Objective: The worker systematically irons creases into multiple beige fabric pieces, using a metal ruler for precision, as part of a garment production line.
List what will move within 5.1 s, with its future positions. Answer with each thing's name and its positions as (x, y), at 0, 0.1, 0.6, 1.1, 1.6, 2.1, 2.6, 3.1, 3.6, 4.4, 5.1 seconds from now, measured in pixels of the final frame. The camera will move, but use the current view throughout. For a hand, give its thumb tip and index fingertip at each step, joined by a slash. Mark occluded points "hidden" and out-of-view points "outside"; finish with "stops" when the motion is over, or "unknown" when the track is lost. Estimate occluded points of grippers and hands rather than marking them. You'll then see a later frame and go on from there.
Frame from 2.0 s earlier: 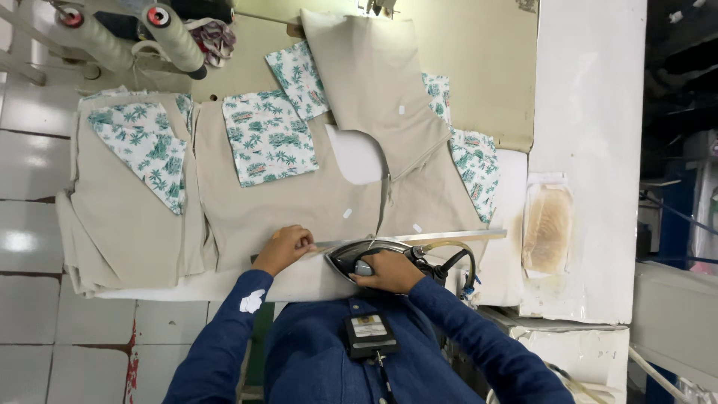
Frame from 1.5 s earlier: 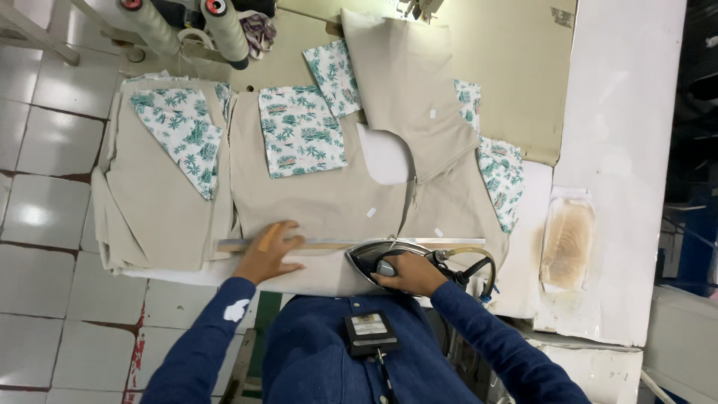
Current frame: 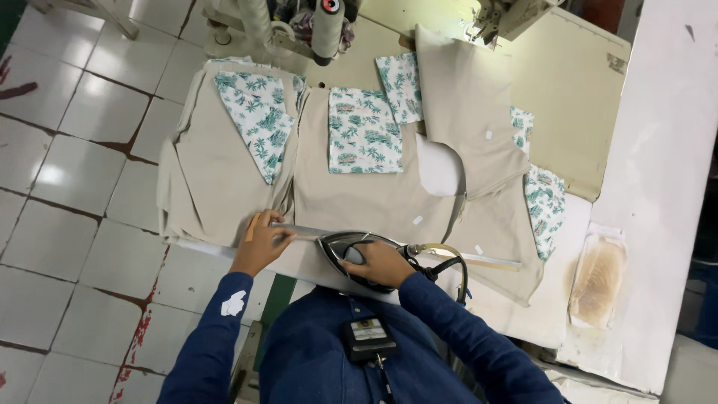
steam iron: (361, 259) (357, 258) (334, 253) (322, 249) (519, 324) (594, 306) (599, 299) stops
long metal ruler: (393, 246) (394, 246) (397, 246) (397, 246) (392, 249) (406, 288) (405, 284) (403, 280) stops
beige shorts with floral pockets: (426, 202) (426, 202) (426, 202) (426, 202) (426, 202) (426, 202) (427, 181) (435, 199) (447, 197) (470, 204) (459, 201)
left hand: (295, 243)/(290, 245) (297, 243)/(290, 244) (261, 229)/(262, 223) (264, 225)/(266, 221) (413, 258)/(414, 252) (426, 302)/(427, 297) (370, 109)/(363, 78) (375, 113)/(360, 110) (387, 116)/(396, 114) (414, 205)/(411, 192) (409, 225)/(407, 213)
right hand: (339, 269)/(355, 265) (335, 268)/(352, 264) (305, 266)/(326, 253) (293, 262)/(313, 254) (525, 304)/(521, 319) (626, 280)/(610, 302) (434, 162)/(433, 129) (487, 155)/(510, 134) (480, 136)/(484, 130) unknown

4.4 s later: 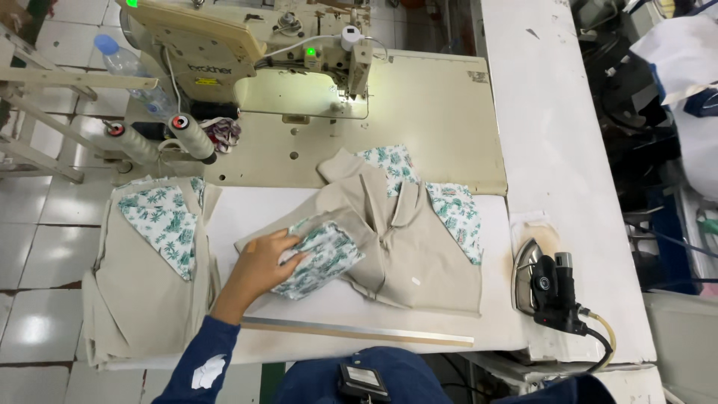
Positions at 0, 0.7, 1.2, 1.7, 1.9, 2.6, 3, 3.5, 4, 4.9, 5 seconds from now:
long metal ruler: (355, 331) (355, 331) (355, 331) (355, 331) (355, 331) (355, 331) (355, 331) (355, 331) (355, 331) (344, 350) (340, 339)
beige shorts with floral pockets: (370, 241) (368, 240) (373, 237) (396, 258) (402, 251) (361, 224) (344, 255) (345, 230) (342, 230) (353, 257) (353, 257)
left hand: (307, 261)/(306, 250) (321, 279)/(320, 268) (330, 253)/(327, 245) (407, 237)/(408, 242) (418, 220)/(392, 197) (265, 248)/(259, 257) (286, 198)/(248, 184) (235, 257)/(214, 250) (212, 245)/(212, 248) (333, 361)/(332, 342) (318, 357)/(310, 342)

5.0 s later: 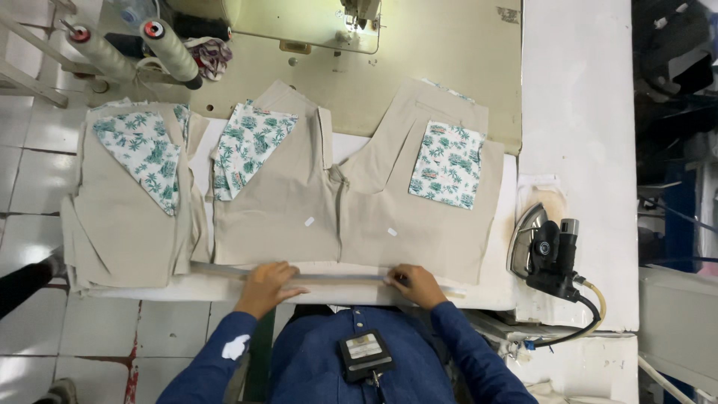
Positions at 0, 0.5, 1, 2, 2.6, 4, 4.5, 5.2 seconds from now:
steam iron: (543, 249) (543, 249) (543, 249) (552, 251) (526, 302) (403, 287) (367, 274) (331, 272)
long metal ruler: (331, 278) (346, 245) (363, 246) (377, 248) (369, 249) (373, 253) (373, 251) (368, 249)
left hand: (308, 294)/(301, 279) (344, 242)/(329, 238) (402, 269)/(401, 254) (456, 278)/(460, 280) (456, 279)/(458, 279) (342, 264)/(340, 262) (320, 265)/(311, 252) (288, 264)/(281, 264)
right hand: (391, 288)/(391, 284) (447, 270)/(451, 264) (465, 278)/(471, 274) (564, 221)/(582, 220) (505, 309)/(510, 302) (379, 295)/(391, 290) (345, 289)/(360, 283) (304, 285)/(321, 278)

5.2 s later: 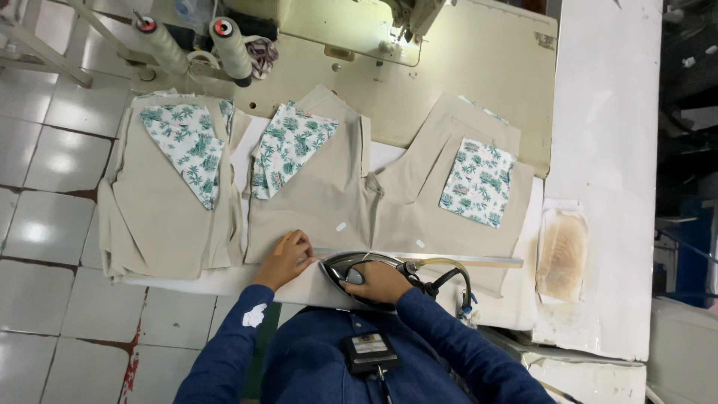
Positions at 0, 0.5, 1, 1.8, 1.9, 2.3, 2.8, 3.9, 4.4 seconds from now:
steam iron: (366, 278) (334, 273) (312, 269) (290, 265) (278, 263) (289, 265) (484, 315) (564, 268) (564, 268)
long metal ruler: (395, 257) (388, 255) (385, 254) (395, 255) (395, 255) (395, 255) (399, 256) (385, 289) (385, 289)
left hand: (315, 265)/(308, 264) (289, 258)/(280, 260) (254, 255)/(248, 259) (200, 298)/(196, 294) (204, 313)/(201, 308) (235, 278)/(233, 268) (365, 259)/(364, 255) (412, 249)/(405, 215) (399, 245)/(405, 233)
right hand: (337, 288)/(351, 282) (308, 285)/(325, 279) (283, 281)/(302, 273) (252, 281)/(274, 265) (243, 281)/(263, 268) (253, 282)/(271, 266) (479, 300)/(479, 315) (427, 260)/(425, 257) (416, 250)/(415, 249)

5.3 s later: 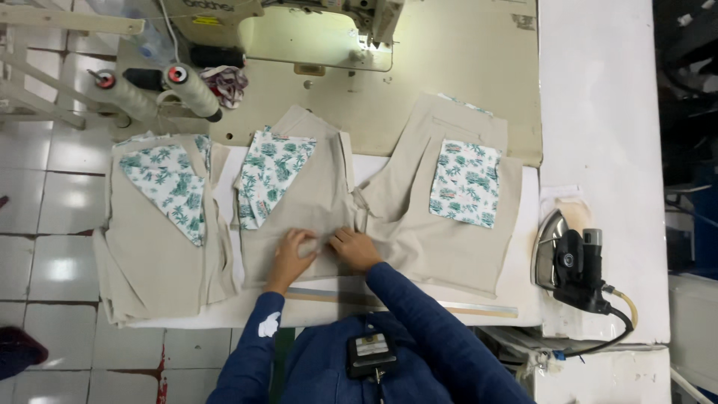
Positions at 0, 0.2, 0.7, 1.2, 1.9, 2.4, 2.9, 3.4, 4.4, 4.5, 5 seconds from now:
beige shorts with floral pockets: (370, 219) (367, 218) (369, 215) (376, 207) (373, 199) (366, 185) (371, 180) (366, 187) (377, 102) (370, 103) (362, 197)
left hand: (318, 255)/(317, 239) (321, 265)/(317, 251) (323, 265)/(317, 250) (287, 171)/(287, 164) (302, 148)/(309, 156) (348, 221)/(345, 222) (289, 146)/(273, 139) (285, 113)/(272, 111) (198, 163)/(192, 154) (216, 218)/(212, 207) (254, 280)/(259, 270)
right hand: (330, 249)/(332, 245) (329, 256)/(334, 251) (334, 241)/(337, 240) (338, 236)/(334, 230) (331, 227)/(332, 228) (357, 213)/(358, 215) (339, 219)/(326, 198) (463, 149)/(467, 141) (581, 171)/(567, 140) (555, 215)/(543, 184) (482, 275)/(476, 258)

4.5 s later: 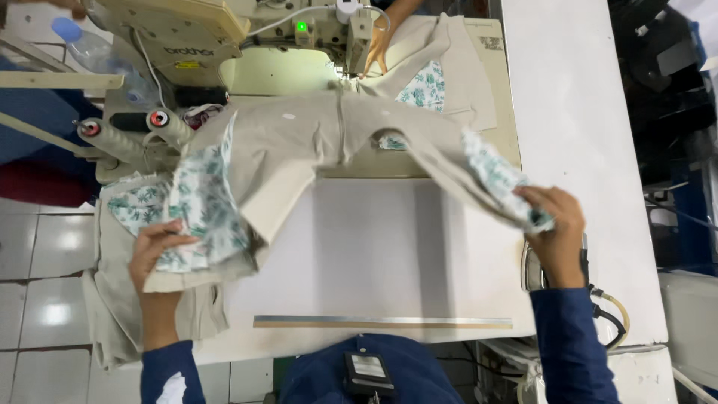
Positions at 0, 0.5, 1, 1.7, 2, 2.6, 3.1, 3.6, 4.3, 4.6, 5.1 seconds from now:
steam iron: (536, 264) (536, 264) (536, 264) (536, 264) (536, 264) (554, 264) (537, 293) (497, 217) (573, 259) (580, 263) (580, 263)
beige shorts with floral pockets: (342, 135) (347, 221) (381, 195) (352, 251) (351, 249) (378, 249) (380, 248) (374, 245) (381, 247) (379, 245) (346, 264)
left hand: (199, 255)/(195, 245) (244, 313)/(249, 302) (315, 214)/(311, 197) (345, 304)/(334, 295) (328, 295)/(324, 296) (319, 296)/(305, 291) (331, 285)/(319, 283) (325, 294)/(313, 309) (334, 311)/(302, 304) (333, 317)/(335, 309) (335, 330)/(329, 307)
right hand: (530, 228)/(515, 199) (472, 290)/(465, 273) (420, 239)/(429, 224) (354, 344)/(354, 311) (357, 326)/(353, 322) (549, 254)/(578, 257) (526, 271)/(532, 278) (492, 193)/(501, 209) (569, 235)/(590, 243) (466, 237)/(491, 221) (378, 319)/(395, 297)

